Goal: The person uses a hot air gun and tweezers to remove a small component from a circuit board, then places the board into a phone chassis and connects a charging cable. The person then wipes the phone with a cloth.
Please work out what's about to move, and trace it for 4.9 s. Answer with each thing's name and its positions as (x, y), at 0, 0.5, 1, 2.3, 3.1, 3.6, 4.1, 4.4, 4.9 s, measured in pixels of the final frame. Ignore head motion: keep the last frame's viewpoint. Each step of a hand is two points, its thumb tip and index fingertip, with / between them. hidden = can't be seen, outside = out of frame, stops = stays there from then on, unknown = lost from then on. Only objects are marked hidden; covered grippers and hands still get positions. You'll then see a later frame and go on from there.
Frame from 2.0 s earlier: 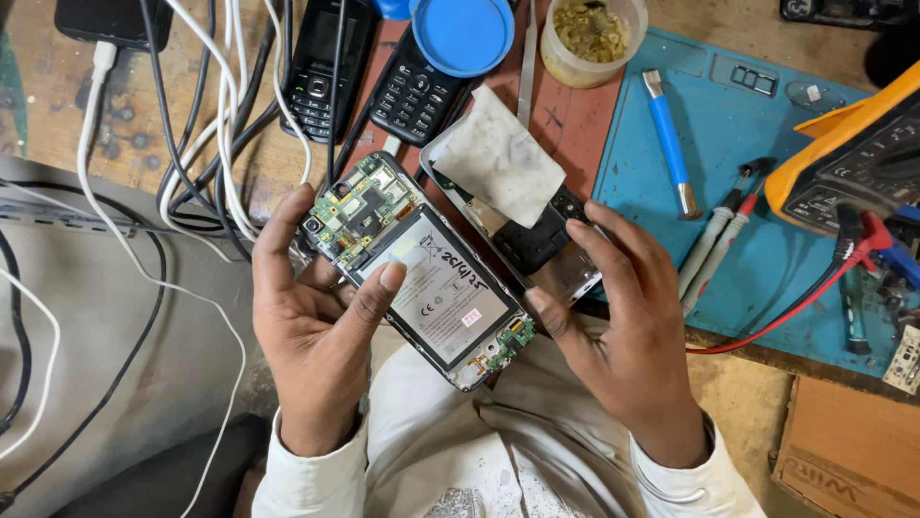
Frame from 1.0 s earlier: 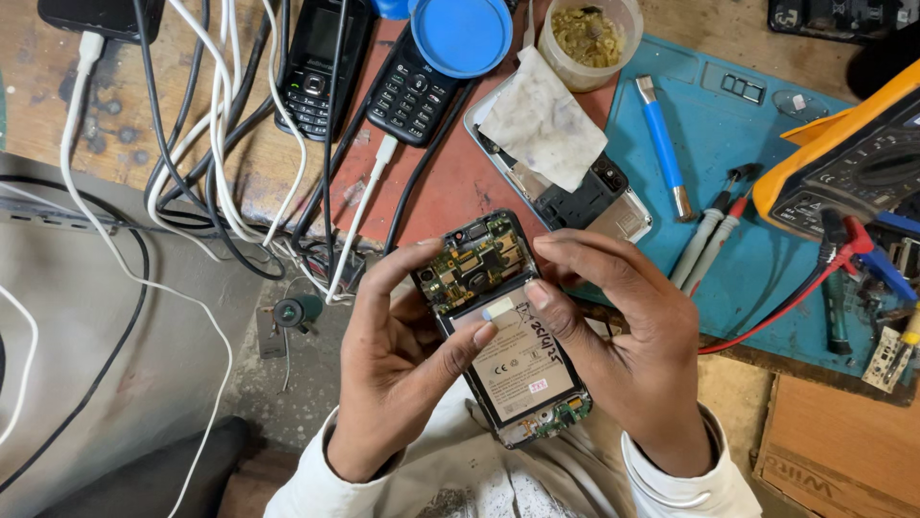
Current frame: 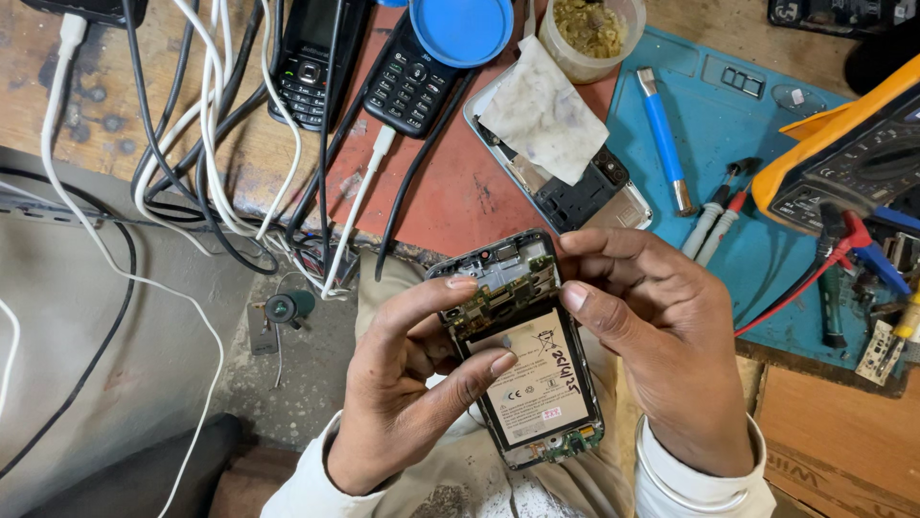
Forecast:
opened smartphone chassis with battery: (520, 353) (519, 355) (527, 358) (518, 360) (538, 369) (546, 366) (539, 360) (537, 363) (533, 368)
green phone circuit board: (500, 294) (493, 283) (500, 287) (507, 299) (527, 309) (539, 316) (529, 306) (525, 304) (527, 316)
left hand: (496, 371)/(463, 282) (499, 363)/(449, 256) (503, 361)/(458, 254) (496, 342)/(492, 301) (506, 342)/(518, 315) (516, 348)/(528, 321) (513, 336)/(518, 305) (508, 331)/(513, 303) (507, 344)/(517, 314)
right hand: (574, 291)/(569, 241) (592, 280)/(575, 237) (560, 281)/(547, 234) (545, 334)/(560, 259) (599, 325)/(596, 276) (615, 322)/(614, 258) (605, 320)/(611, 263) (609, 334)/(606, 260) (598, 344)/(603, 276)

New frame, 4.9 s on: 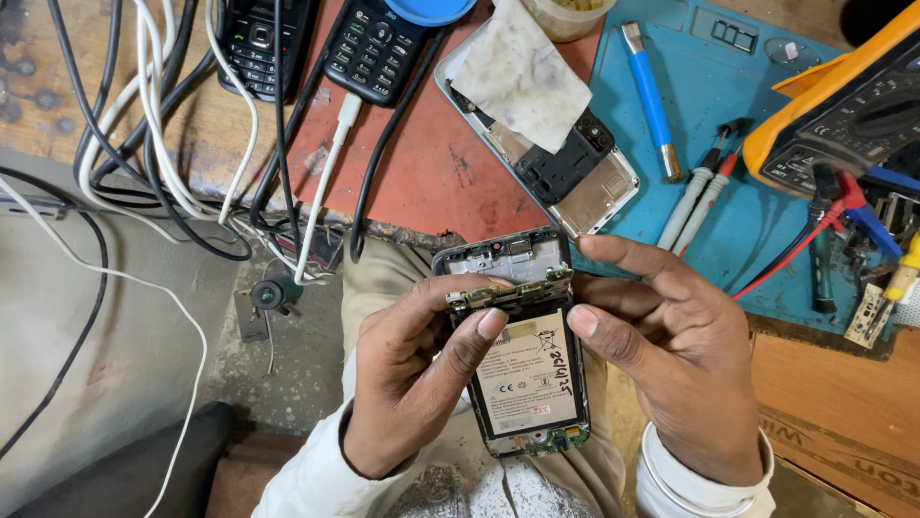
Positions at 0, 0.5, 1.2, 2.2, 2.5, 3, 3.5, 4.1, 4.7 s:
opened smartphone chassis with battery: (519, 345) (518, 350) (514, 362) (532, 424) (532, 425) (526, 434) (532, 428) (529, 420) (468, 361)
green phone circuit board: (510, 292) (511, 298) (505, 296) (531, 359) (531, 362) (525, 373) (532, 363) (530, 357) (452, 283)
left hand: (491, 322)/(500, 291) (492, 329)/(498, 295) (496, 330)/(478, 242) (485, 359)/(515, 318) (482, 353)/(513, 325) (487, 360)/(518, 344) (492, 383)/(520, 335) (499, 380)/(521, 339) (449, 315)/(458, 284)
right hand: (585, 318)/(589, 247) (578, 311)/(583, 259) (577, 316)/(569, 265) (567, 378)/(568, 319) (566, 380)/(562, 316) (565, 392)/(558, 333) (568, 376)/(563, 322) (564, 366)/(560, 317) (595, 161)/(635, 113)

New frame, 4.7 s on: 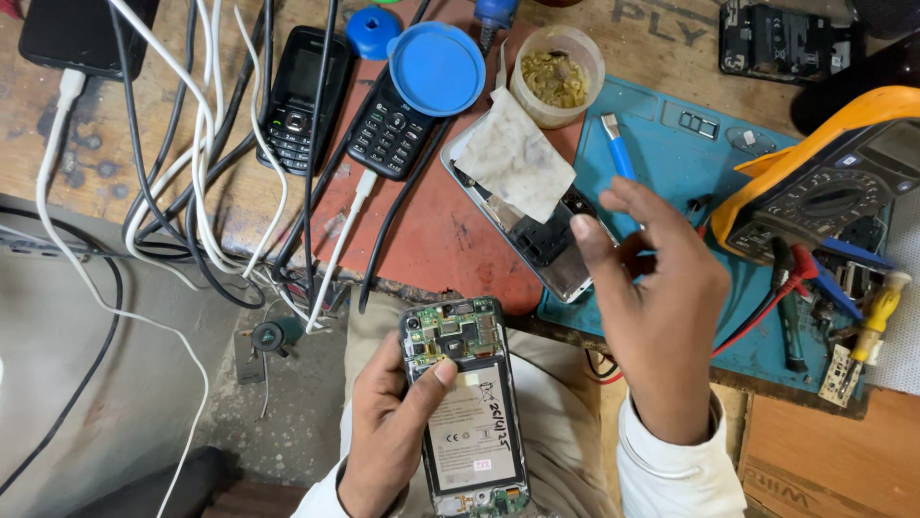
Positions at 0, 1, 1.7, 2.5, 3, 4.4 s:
opened smartphone chassis with battery: (464, 411) (466, 384) (468, 376) (492, 421) (487, 485) (553, 503)
green phone circuit board: (451, 335) (433, 300) (445, 299) (497, 342) (497, 414) hidden
tiny phone component: hidden hidden hidden (556, 279) (525, 379) hidden
left hand: (447, 366)/(456, 336) (458, 384)/(443, 313) (468, 381)/(463, 325) (487, 423)/(449, 302) (502, 462)/(475, 372) (536, 510)/(542, 458)
right hand: (580, 231)/(614, 191) (547, 246)/(588, 198) (531, 202)/(537, 185) (570, 292)/(580, 274) (544, 393)/(540, 371) outside/(617, 515)

